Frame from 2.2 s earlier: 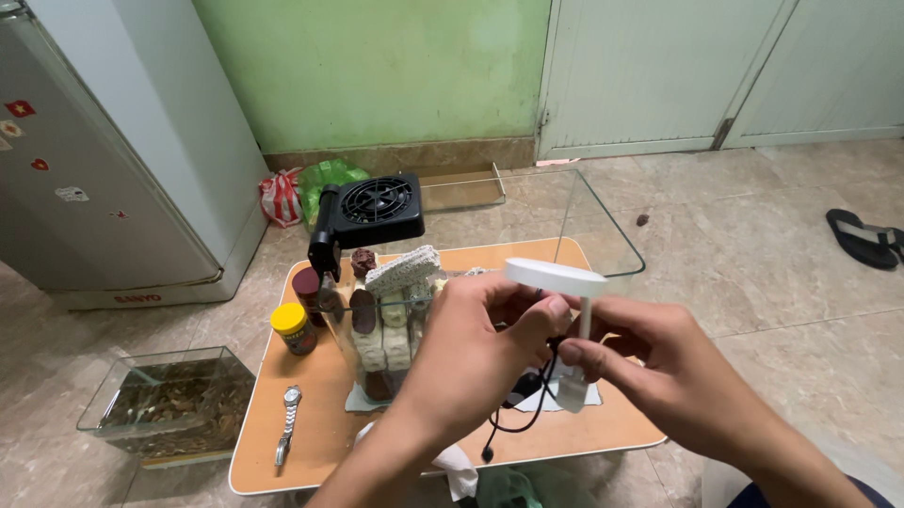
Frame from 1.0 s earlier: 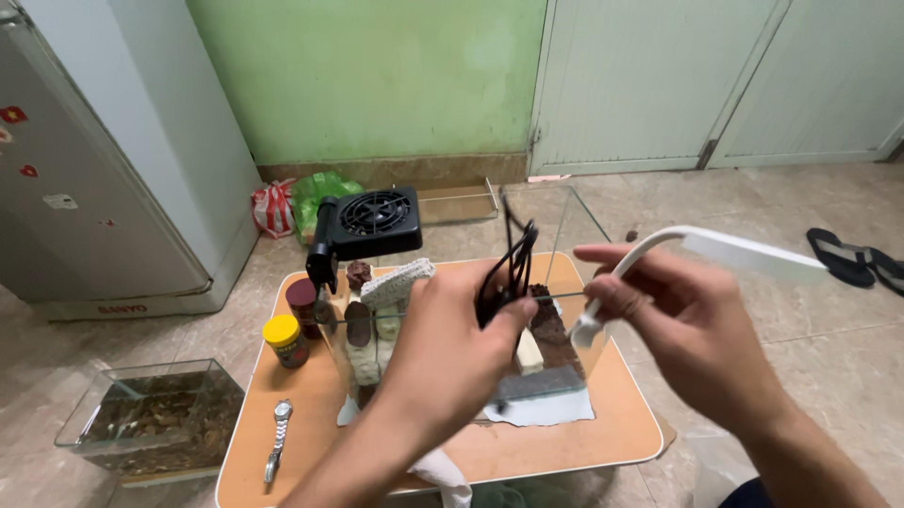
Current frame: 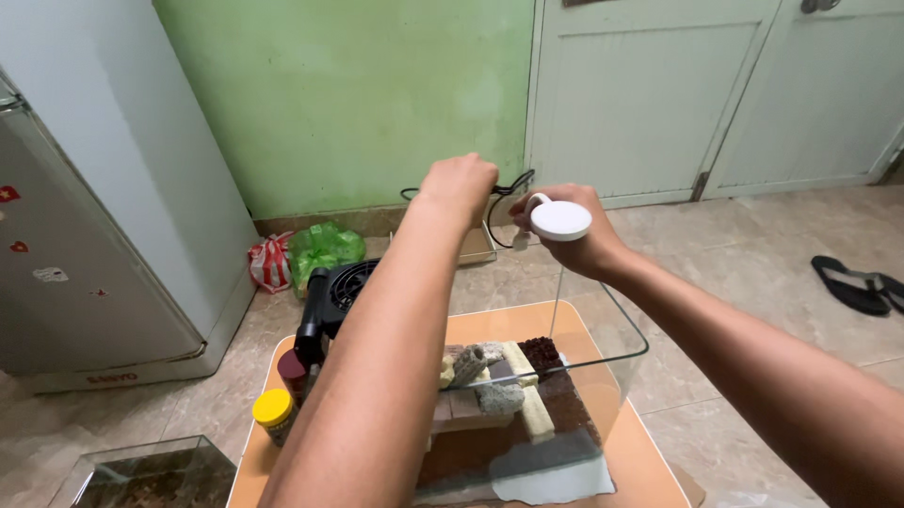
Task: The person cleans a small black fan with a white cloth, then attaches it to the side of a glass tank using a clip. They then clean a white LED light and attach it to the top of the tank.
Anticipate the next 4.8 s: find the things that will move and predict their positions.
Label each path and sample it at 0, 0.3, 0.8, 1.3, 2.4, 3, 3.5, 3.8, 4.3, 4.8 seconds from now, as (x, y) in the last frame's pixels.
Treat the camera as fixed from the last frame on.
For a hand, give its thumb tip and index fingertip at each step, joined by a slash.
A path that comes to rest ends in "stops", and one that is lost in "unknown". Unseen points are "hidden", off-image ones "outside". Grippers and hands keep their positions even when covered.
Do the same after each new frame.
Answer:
white gooseneck LED light with black cord: (551, 217) (519, 224) (471, 220) (490, 220) (549, 207) (409, 163) (392, 137) (373, 150) (319, 269) (362, 256)
left hand: (473, 188)/(483, 194) (431, 205)/(436, 195) (371, 218)/(375, 214) (344, 207)/(356, 207) (355, 163)/(367, 176) (220, 184)/(224, 178) (310, 188)/(311, 185) (267, 231)/(261, 230) (273, 345)/(282, 329) (320, 341)/(309, 325)
right hand: (528, 218)/(517, 224) (496, 222)/(488, 218) (490, 233)/(477, 225) (489, 235)/(475, 229) (523, 209)/(514, 199) (383, 172)/(377, 161) (354, 169)/(344, 148) (316, 215)/(302, 193) (258, 320)/(248, 294) (344, 271)/(316, 257)

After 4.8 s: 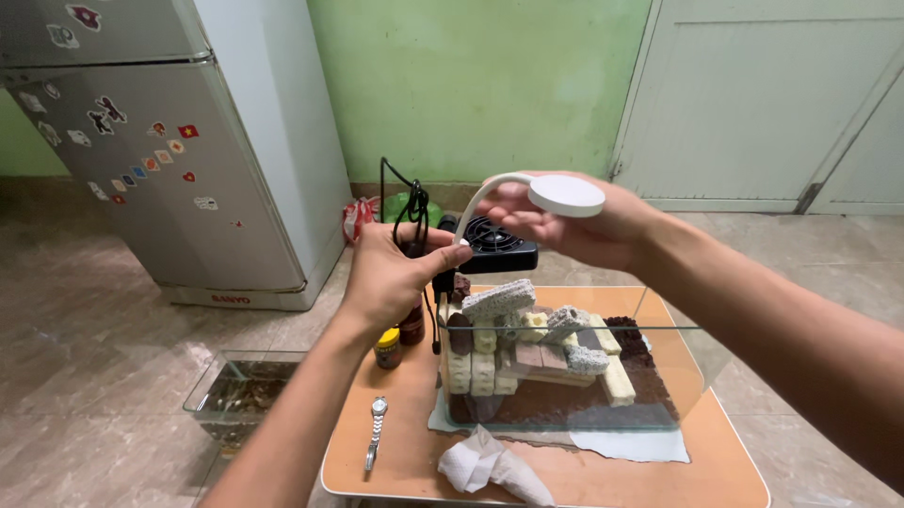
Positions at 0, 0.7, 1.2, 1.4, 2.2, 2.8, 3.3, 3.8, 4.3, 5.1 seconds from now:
white gooseneck LED light with black cord: (530, 190) (506, 257) (429, 225) (442, 232) (450, 233) (465, 227) (486, 215) (478, 209) (485, 218) (481, 229)
small black clip-on fan: (492, 246) (492, 246) (492, 246) (489, 255) (494, 240) (494, 232) (494, 217) stops
left hand: (481, 258)/(470, 246) (461, 290)/(443, 290) (411, 294)/(395, 298) (425, 293)/(412, 298) (426, 289)/(416, 293) (439, 284)/(423, 284) (453, 277)/(437, 272) (449, 278)/(430, 274) (440, 282)/(434, 278) (441, 291)/(434, 292)
right hand: (520, 198)/(489, 188) (488, 256)/(474, 227) (469, 186)/(463, 200) (453, 290)/(445, 231) (465, 236)/(438, 209) (453, 268)/(436, 208) (536, 236)/(502, 188) (503, 214)/(495, 184) (515, 224)/(504, 200) (511, 248)/(504, 215)

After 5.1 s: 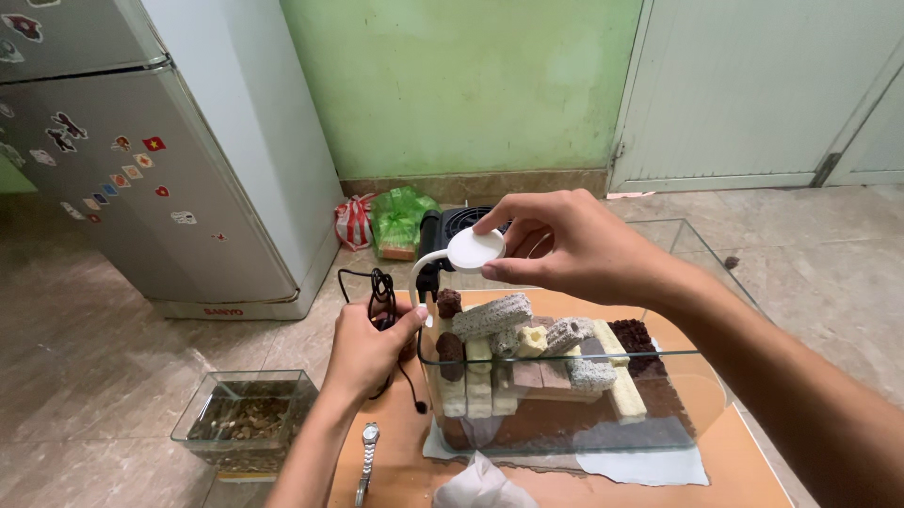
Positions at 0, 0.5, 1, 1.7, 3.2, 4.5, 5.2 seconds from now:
left hand: (422, 313)/(415, 314) (403, 309)/(402, 324) (420, 374)/(409, 390) (376, 417)/(393, 425) (417, 299)/(423, 300) (420, 292)/(413, 286) (420, 296)/(420, 289)
right hand: (487, 277)/(480, 236) (525, 271)/(508, 241) (495, 270)/(483, 236) (489, 274)/(479, 245) (490, 268)/(486, 248) (489, 287)/(486, 226) (429, 362)/(446, 360)

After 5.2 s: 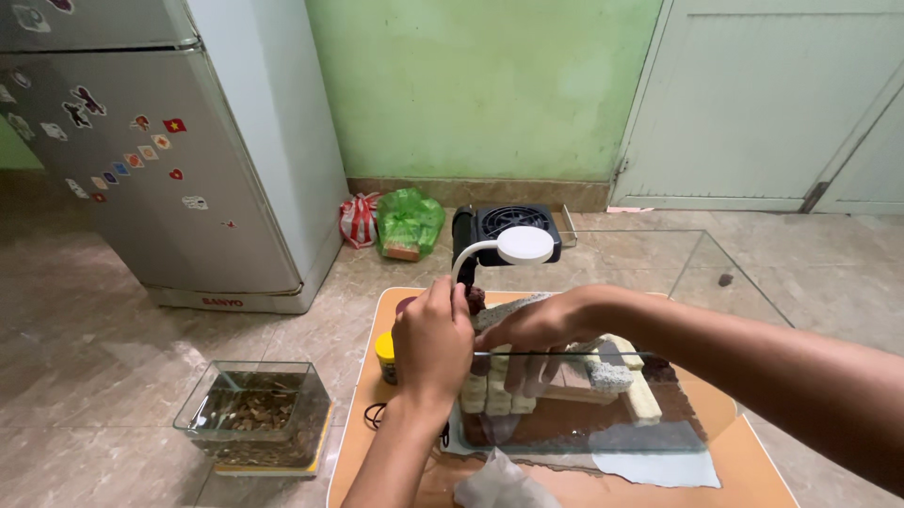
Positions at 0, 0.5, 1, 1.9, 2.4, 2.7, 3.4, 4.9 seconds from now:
oblong reddish-brown lava rock: hidden hidden (531, 337) (504, 348) (518, 343) (519, 344) (518, 344) (682, 319)
small round reddish-brown lava rock: (475, 299) (475, 299) (475, 299) (475, 299) (474, 297) (475, 306) (475, 302) (676, 295)
left hand: (457, 289)/(453, 283) (469, 298)/(460, 322) (501, 332)/(502, 315) (493, 358)/(501, 334) (512, 361)/(508, 337) (508, 363)/(508, 332) (512, 360)/(508, 331) (641, 343)/(635, 309)
right hand: (469, 354)/(476, 354) (472, 360)/(468, 375) (534, 293)/(519, 323) (560, 302)/(539, 293) (501, 327)/(475, 299) (494, 330)/(464, 309) (484, 325)/(455, 301) (665, 339)/(660, 291)

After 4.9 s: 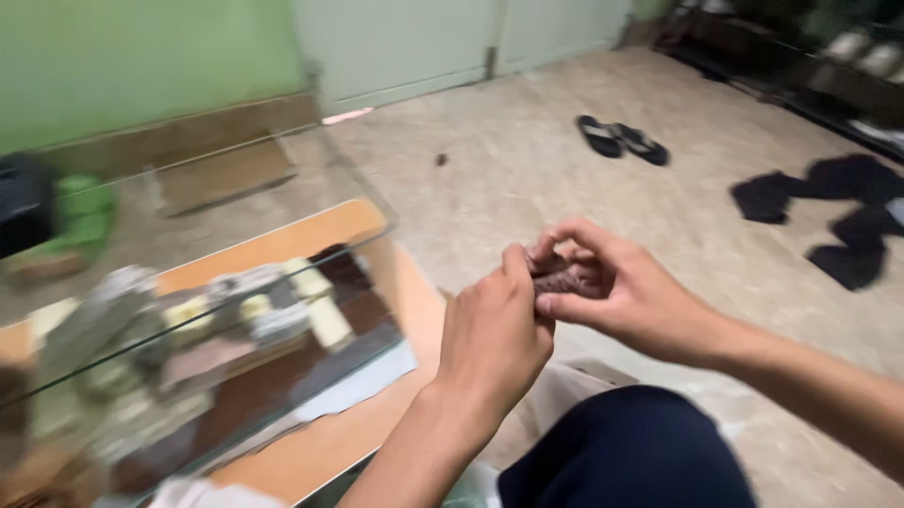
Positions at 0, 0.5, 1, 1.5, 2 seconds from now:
oblong reddish-brown lava rock: (559, 285) (488, 330) (492, 329) hidden hidden
small round reddish-brown lava rock: (551, 264) (522, 323) hidden hidden hidden
left hand: (531, 312)/(525, 281) (449, 390)/(448, 338) (455, 334)/(466, 331) (462, 266)/(455, 283) (358, 263)/(363, 253)
right hand: (542, 304)/(536, 261) (489, 343)/(495, 315) (514, 336)/(511, 336) (502, 246)/(506, 254) (501, 215)/(490, 188)

